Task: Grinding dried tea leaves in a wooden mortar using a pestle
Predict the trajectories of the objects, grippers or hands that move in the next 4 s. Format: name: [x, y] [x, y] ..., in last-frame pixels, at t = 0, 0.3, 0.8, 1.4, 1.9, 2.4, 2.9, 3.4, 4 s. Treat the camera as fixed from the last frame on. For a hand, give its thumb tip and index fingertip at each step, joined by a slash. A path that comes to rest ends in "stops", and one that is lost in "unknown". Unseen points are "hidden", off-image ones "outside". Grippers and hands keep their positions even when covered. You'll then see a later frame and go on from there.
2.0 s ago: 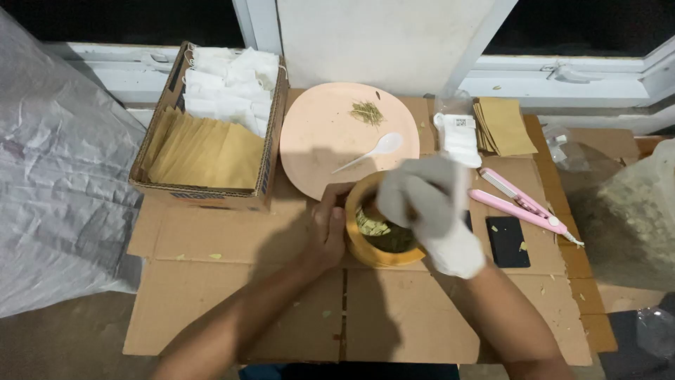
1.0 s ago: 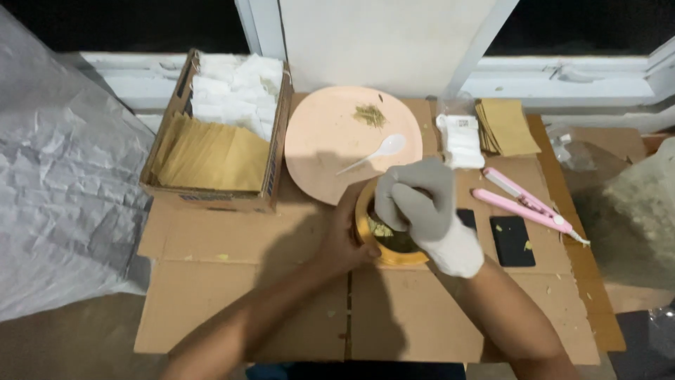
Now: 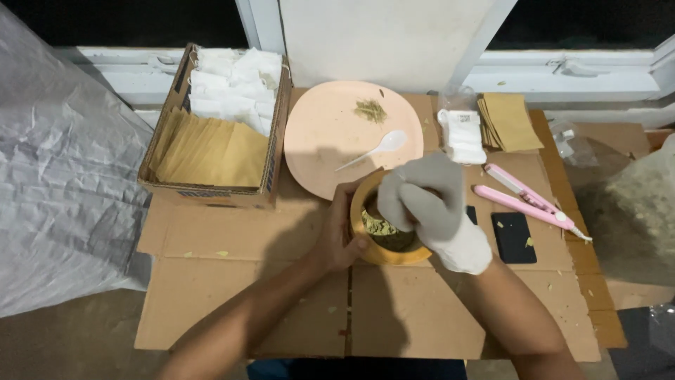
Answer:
left hand: [369, 248]/[373, 184] [372, 254]/[358, 175] [361, 250]/[364, 182] [360, 233]/[363, 176] [353, 220]/[360, 169] [384, 264]/[357, 168] [333, 230]/[336, 175] [347, 235]/[364, 165] [370, 256]/[368, 172]
right hand: [391, 191]/[404, 226] [455, 201]/[445, 244] [420, 202]/[424, 241] [383, 197]/[388, 231] [400, 193]/[410, 231] [405, 188]/[412, 229] [423, 208]/[420, 245] [440, 215]/[442, 257] [400, 218]/[398, 244]

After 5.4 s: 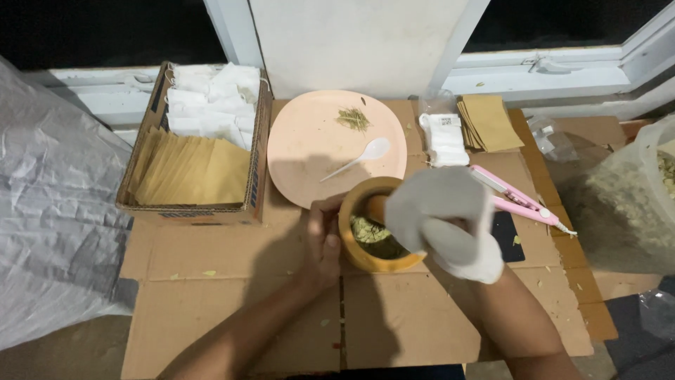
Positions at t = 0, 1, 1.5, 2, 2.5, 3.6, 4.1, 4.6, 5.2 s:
wooden pestle: [392, 211] [409, 215] [408, 204] [394, 203] [398, 196] [402, 215] [421, 227] [415, 226] [400, 225]
left hand: [330, 235]/[345, 195] [371, 286]/[351, 184] [393, 275]/[346, 180] [395, 273]/[352, 172] [381, 278]/[352, 176] [391, 275]/[355, 184] [388, 271]/[358, 189] [389, 270]/[367, 187] [396, 264]/[387, 188]
right hand: [407, 221]/[411, 257] [386, 210]/[397, 248] [386, 187]/[414, 231] [386, 173]/[399, 216] [383, 170]/[392, 211] [391, 173]/[387, 206] [456, 194]/[474, 229] [421, 205]/[440, 237] [416, 213]/[434, 245]

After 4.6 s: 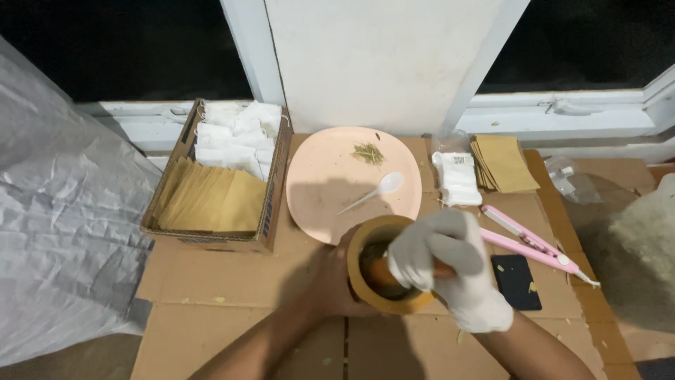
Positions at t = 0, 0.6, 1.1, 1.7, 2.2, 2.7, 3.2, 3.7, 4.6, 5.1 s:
wooden pestle: [407, 270] [394, 268] [390, 266] [392, 270] [395, 272] [400, 263] [397, 261] [394, 261] [401, 282] [407, 260]
left hand: [389, 309]/[372, 224] [392, 306]/[387, 228] [387, 312]/[373, 223] [396, 312]/[395, 232] [391, 316]/[367, 227] [393, 310]/[375, 227] stops
right hand: [414, 250]/[432, 284] [409, 257]/[427, 291] [420, 236]/[419, 274] [408, 246]/[421, 280] [404, 258]/[412, 280] [412, 259]/[420, 281] [409, 261]/[418, 283] [413, 253]/[417, 278] [422, 251]/[437, 288] [429, 214]/[429, 254]

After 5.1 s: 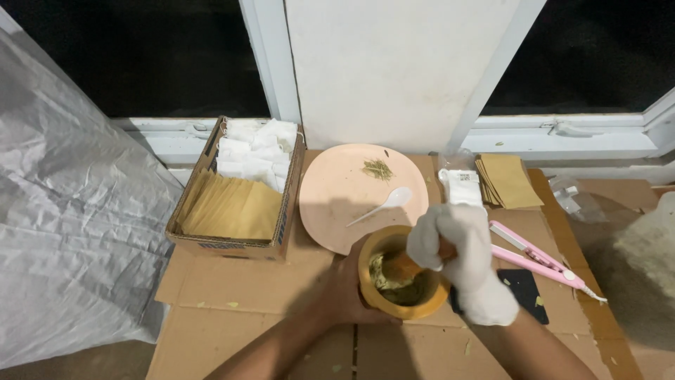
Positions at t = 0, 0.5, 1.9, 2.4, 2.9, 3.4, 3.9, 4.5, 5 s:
wooden pestle: [416, 261] [405, 271] [411, 272] [399, 275] [420, 275] [422, 300] [401, 271] [422, 267] [403, 258]
left hand: [402, 313]/[385, 234] [406, 316]/[401, 235] [386, 331]/[385, 249] [391, 320]/[385, 241] [397, 319]/[386, 232] [404, 325]/[404, 243] [400, 322]/[387, 228] [385, 326]/[381, 242] [390, 315]/[381, 236]
right hand: [436, 219]/[436, 256] [420, 241]/[430, 273] [427, 224]/[424, 254] [380, 240]/[401, 285] [403, 277]/[431, 281] [414, 294]/[394, 281] [388, 301]/[390, 287] [389, 301]/[394, 285] [397, 294]/[394, 270]

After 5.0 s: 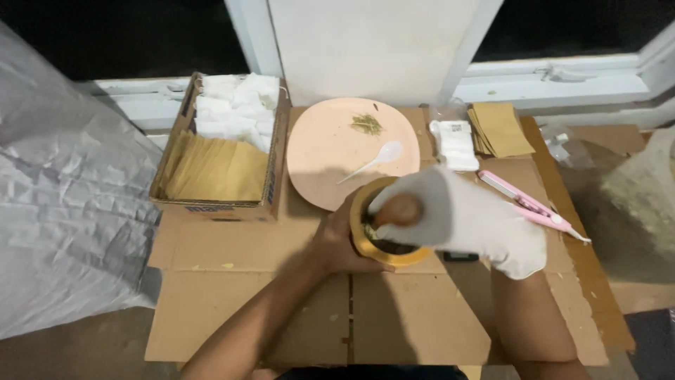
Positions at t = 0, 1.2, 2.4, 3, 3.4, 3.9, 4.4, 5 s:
wooden mortar: [390, 223] [389, 226] [388, 223] [387, 235] [381, 239] [373, 234] [369, 235] [371, 226]
wooden pestle: [394, 212] [402, 219] [405, 231] [408, 218] [408, 232] [381, 216] [384, 226] [383, 214]
left hand: [384, 269]/[371, 192] [397, 266]/[379, 191] [390, 275]/[361, 189] [342, 263]/[368, 201] [361, 253]/[358, 205] [344, 214]/[350, 196] [325, 230]/[353, 190] [361, 273]/[331, 184]
right hand: [390, 248]/[385, 224] [383, 223]/[375, 201] [376, 244]/[371, 218] [382, 250]/[378, 225] [387, 230]/[425, 235] [364, 243]/[353, 218] [366, 255]/[358, 224] [367, 244]/[363, 216]

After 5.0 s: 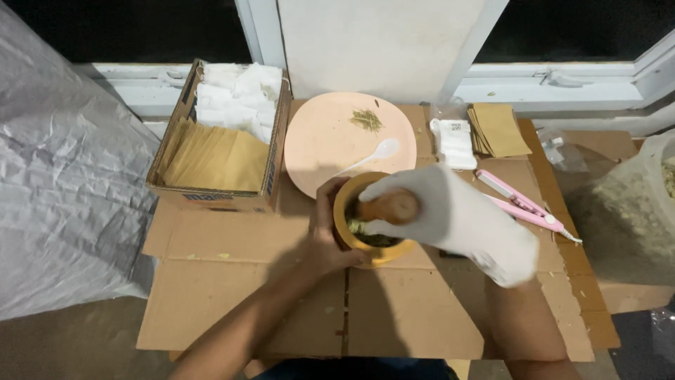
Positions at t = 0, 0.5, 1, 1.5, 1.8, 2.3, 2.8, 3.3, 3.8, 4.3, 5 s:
wooden pestle: [388, 208] [383, 207] [375, 204] [389, 210] [389, 209] [388, 216] [388, 221] [396, 221] [399, 214] [390, 215] [386, 216]
left hand: [362, 266]/[336, 176] [371, 269]/[348, 172] [390, 258]/[344, 163] [385, 268]/[356, 172] [385, 271]/[356, 176] [403, 251]/[343, 165] [387, 270]/[361, 189] [381, 271]/[359, 188] stops
right hand: [371, 236]/[368, 209] [363, 236]/[361, 213] [379, 160]/[361, 196] [396, 167]/[395, 209] [418, 163]/[406, 209] [399, 165]/[407, 224] [385, 167]/[393, 230] [387, 166]/[398, 223] [398, 162]/[404, 204] [396, 174]/[406, 212] [391, 197]/[396, 242]

